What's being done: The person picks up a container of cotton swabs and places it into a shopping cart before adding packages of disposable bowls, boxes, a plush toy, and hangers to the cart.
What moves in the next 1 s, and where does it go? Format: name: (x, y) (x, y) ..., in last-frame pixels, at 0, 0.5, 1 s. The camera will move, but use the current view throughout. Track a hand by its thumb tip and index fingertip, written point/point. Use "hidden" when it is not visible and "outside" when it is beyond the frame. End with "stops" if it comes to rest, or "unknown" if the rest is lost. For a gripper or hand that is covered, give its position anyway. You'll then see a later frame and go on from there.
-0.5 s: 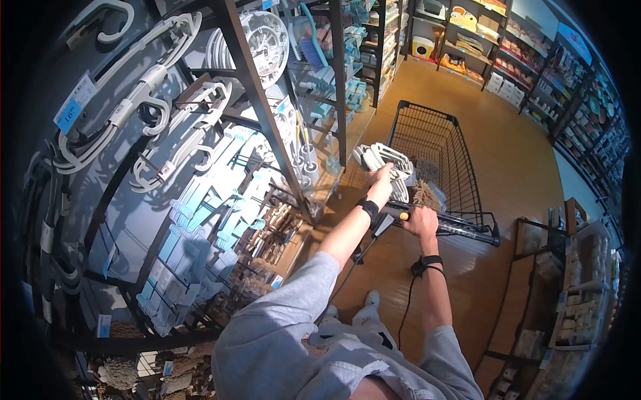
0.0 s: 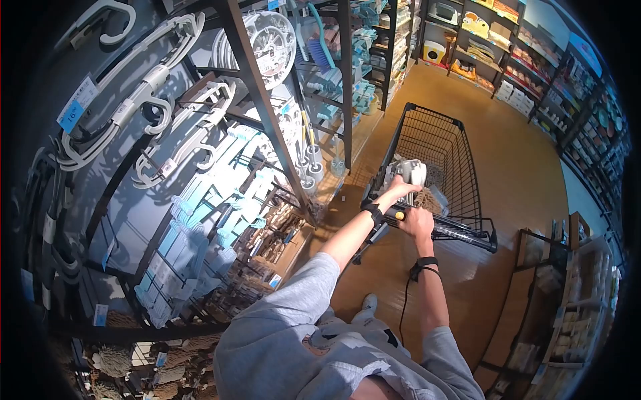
bundle of white hangers: (405, 175) (419, 163) (424, 158)
black wire shopping cart: (436, 176) (437, 168) (436, 160)
left hand: (421, 189)/(416, 182) (428, 183)/(414, 175) (397, 172)/(387, 177)
right hand: (402, 219)/(407, 217) (396, 207)/(401, 201) (391, 191)/(398, 187)

